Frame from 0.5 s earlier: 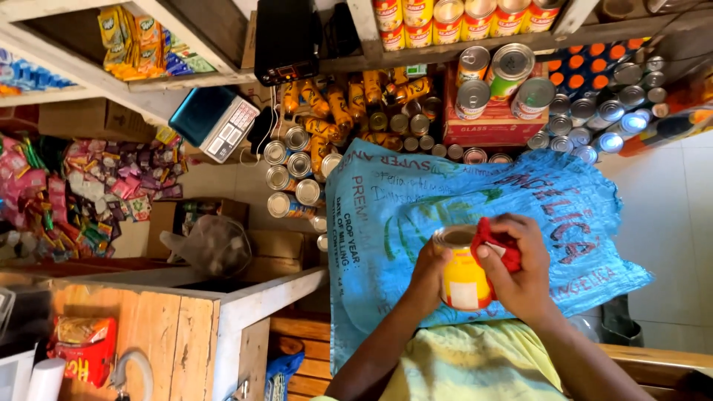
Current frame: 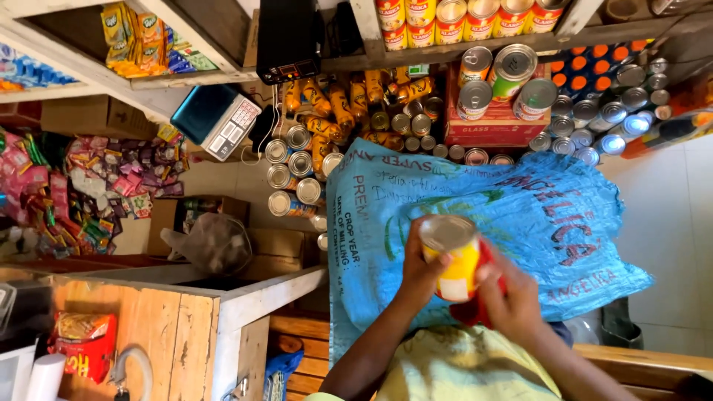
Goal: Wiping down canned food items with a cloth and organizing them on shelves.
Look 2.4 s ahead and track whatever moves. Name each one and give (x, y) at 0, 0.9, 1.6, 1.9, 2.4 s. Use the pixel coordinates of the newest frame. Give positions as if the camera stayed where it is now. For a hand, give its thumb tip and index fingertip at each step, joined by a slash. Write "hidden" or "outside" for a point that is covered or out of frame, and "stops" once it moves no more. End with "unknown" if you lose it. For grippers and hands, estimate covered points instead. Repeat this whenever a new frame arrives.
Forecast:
yellow and red food can: (453, 258) (461, 261) (458, 264) (461, 261) (492, 283)
red cloth: (481, 292) (488, 294) (489, 296) (497, 265) (456, 314)
left hand: (453, 258)/(440, 220) (476, 287)/(452, 221) (483, 293)/(449, 222) (487, 292)/(454, 223) (512, 334)/(516, 273)
right hand: (485, 275)/(483, 240) (491, 287)/(488, 250) (475, 289)/(478, 249) (485, 276)/(489, 234) (476, 267)/(472, 239)

